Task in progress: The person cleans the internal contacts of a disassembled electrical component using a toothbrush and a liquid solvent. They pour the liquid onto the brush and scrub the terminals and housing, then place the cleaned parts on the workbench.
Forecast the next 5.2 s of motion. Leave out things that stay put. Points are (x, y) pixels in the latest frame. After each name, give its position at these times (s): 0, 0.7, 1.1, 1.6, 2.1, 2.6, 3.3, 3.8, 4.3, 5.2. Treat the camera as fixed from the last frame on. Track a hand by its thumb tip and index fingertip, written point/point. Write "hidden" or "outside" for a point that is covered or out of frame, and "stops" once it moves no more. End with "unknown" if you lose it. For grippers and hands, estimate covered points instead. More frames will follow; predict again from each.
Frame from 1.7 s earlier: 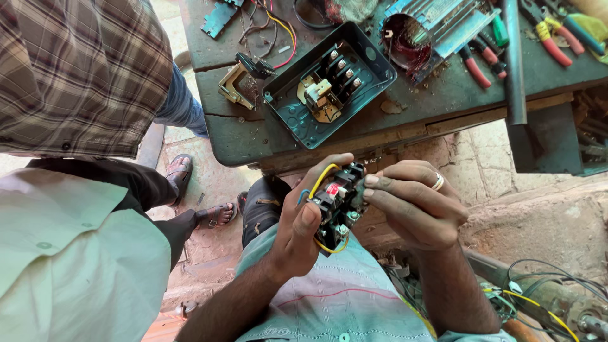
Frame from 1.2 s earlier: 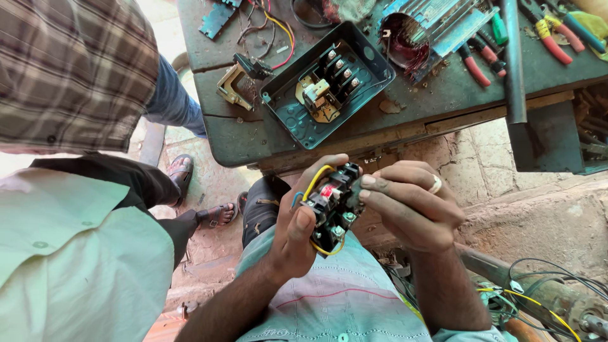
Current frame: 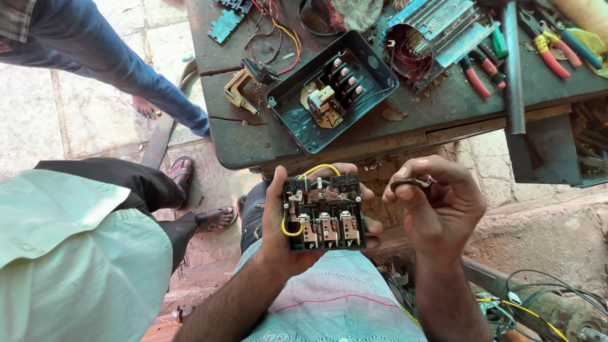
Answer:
black relay block with yellow wire: (323, 212) (327, 213) (325, 213) (319, 227) (325, 236) (334, 234) (319, 230) (325, 234) (330, 241) (324, 245)
small piece of sandpaper: (409, 183) (406, 190) (394, 199) (391, 187) (376, 181) (373, 176) (367, 185) (374, 186) (370, 192) (374, 192)
left hand: (275, 166)/(351, 168) (282, 173)/(345, 168) (276, 176)/(340, 168) (267, 196)/(339, 177) (278, 204)/(351, 185) (292, 207)/(356, 187) (274, 200)/(343, 180) (284, 210)/(352, 191) (301, 224)/(354, 182) (287, 216)/(349, 190)
right hand: (406, 190)/(422, 171) (415, 187)/(410, 175) (409, 219)/(400, 198) (390, 192)/(393, 173) (379, 194)/(384, 173) (377, 186)/(386, 179) (395, 189)/(394, 181) (376, 188)/(387, 172) (373, 197)/(383, 185) (357, 217)/(366, 167)

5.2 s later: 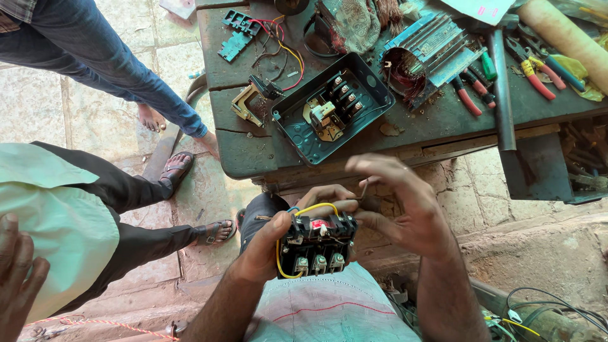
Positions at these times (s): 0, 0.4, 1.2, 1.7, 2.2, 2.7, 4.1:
black relay block with yellow wire: (316, 243) (315, 241) (320, 251) (322, 255) (311, 241) (315, 222) (331, 218)
small piece of sandpaper: (365, 193) (364, 196) (360, 196) (357, 188) (372, 190) (396, 195) (334, 216)
left hand: (280, 213)/(341, 192) (281, 211)/(343, 193) (291, 220)/(344, 195) (290, 227)/(346, 195) (270, 201)/(348, 192) (277, 182)/(336, 174) (308, 206)/(328, 169)
right hand: (349, 218)/(358, 170) (367, 197)/(362, 190) (363, 189)/(363, 181) (359, 199)/(359, 180) (376, 193)/(377, 182) (390, 195)/(395, 190) (339, 215)/(339, 209)

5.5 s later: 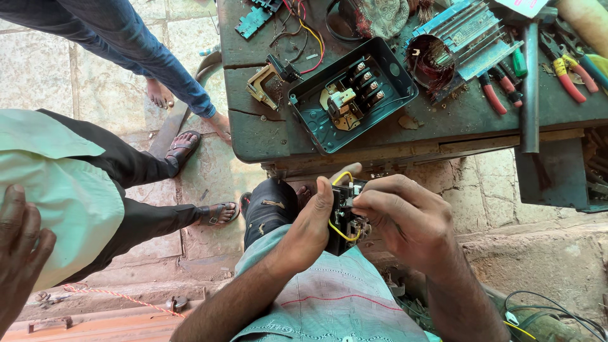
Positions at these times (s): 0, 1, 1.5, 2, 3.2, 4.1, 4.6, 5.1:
black relay block with yellow wire: (346, 215) (344, 204) (373, 211) (362, 206) (389, 271) (340, 214) (347, 229) (351, 228)
small piece of sandpaper: (350, 202) (352, 200) hidden hidden (483, 243) (392, 205) (374, 216) (371, 218)
left hand: (322, 182)/(359, 171) (332, 200)/(335, 155) (354, 201)/(365, 165) (346, 192)/(360, 158) (391, 326)/(384, 180) (284, 172)/(365, 157) (323, 246)/(363, 176) (328, 242)/(364, 179)
right hand: (360, 202)/(361, 194) (365, 202)/(357, 201) (385, 209)/(377, 199) (382, 199)/(371, 189) (492, 250)/(505, 234) (402, 206)/(407, 200) (383, 222)/(380, 217) (379, 219)/(377, 212)

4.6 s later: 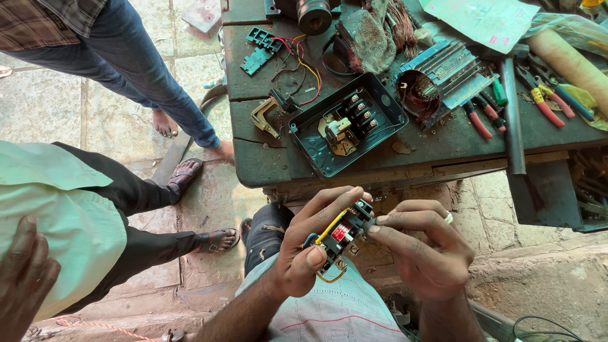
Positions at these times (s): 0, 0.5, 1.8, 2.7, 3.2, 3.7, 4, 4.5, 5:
black relay block with yellow wire: (343, 237) (347, 236) (294, 210) (289, 155) (307, 153) (306, 154) (307, 156) (311, 153) (291, 151)
small piece of sandpaper: (370, 226) (367, 229) (380, 120) hidden hidden hidden hidden hidden (441, 116)
left hand: (320, 251)/(358, 189) (325, 247)/(359, 192) (279, 201)/(295, 177) (273, 146)/(283, 127) (288, 143)/(298, 124) (290, 145)/(299, 124) (291, 144)/(300, 126) (295, 143)/(306, 126) (277, 139)/(295, 123)
right hand: (378, 232)/(375, 226) (375, 230)/(372, 222) (386, 127)/(386, 114) (402, 121)/(401, 109) (403, 116)/(399, 106) (405, 114)/(401, 104) (406, 110)/(401, 99) (407, 113)/(401, 98) (444, 126)/(447, 118)

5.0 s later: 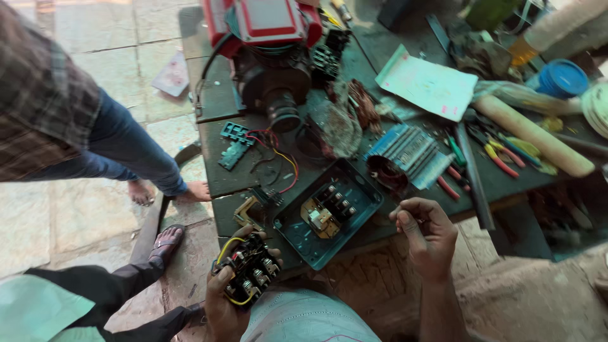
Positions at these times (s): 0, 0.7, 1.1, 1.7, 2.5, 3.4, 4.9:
black relay block with yellow wire: (247, 270) (273, 294) (345, 295) (462, 298) (391, 246) (361, 214) (384, 215)
small piece of sandpaper: (396, 213) (402, 232) (391, 227) (391, 227) hidden hidden hidden
open dark metal starter housing: (328, 214) (328, 214) (328, 214) (328, 214) (307, 216) (318, 208) (318, 208)
left hand: (228, 267)/(250, 228) (240, 262)/(268, 231) (335, 268)/(348, 239) (453, 297)/(439, 255) (317, 262)/(300, 267) (314, 258)/(309, 244) (440, 243)/(436, 233)
right hand: (402, 212)/(403, 203) (407, 233)/(407, 229) (441, 228)/(441, 226) (456, 296)/(424, 276) (413, 244)/(400, 237) (369, 234)/(373, 209) (599, 172)/(605, 164)

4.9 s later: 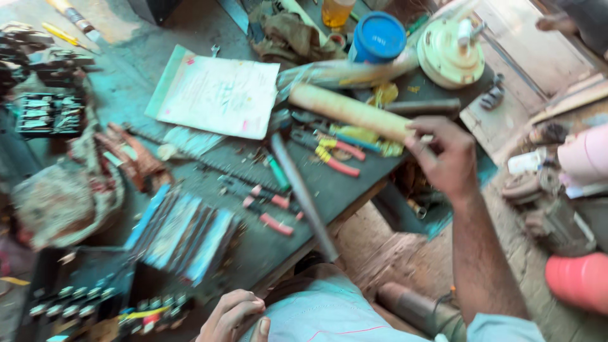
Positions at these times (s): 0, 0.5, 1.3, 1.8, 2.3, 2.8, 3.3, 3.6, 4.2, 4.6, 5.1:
open dark metal starter housing: (76, 296) (76, 296) (76, 296) (76, 296) (76, 296) (76, 296) (76, 296) (76, 296) (76, 296) (97, 335) outside
green toothbrush: hidden hidden (329, 163) (289, 279) outside outside outside outside outside outside outside
plastic solvent bottle with blue cap: (337, 11) (337, 11) (337, 11) (360, 69) (384, 131) (395, 277) (401, 241) (395, 224) (310, 201) (259, 185) (247, 170)
left hand: (269, 311)/(258, 304) (301, 273)/(292, 272) (325, 141)/(327, 129) (265, 266)/(274, 246) outside outside/(229, 341) outside/(229, 309) outside/(226, 318) outside outside outside
right hand: (411, 140)/(414, 128) (363, 9)/(362, 2) (357, 38)/outside unknown

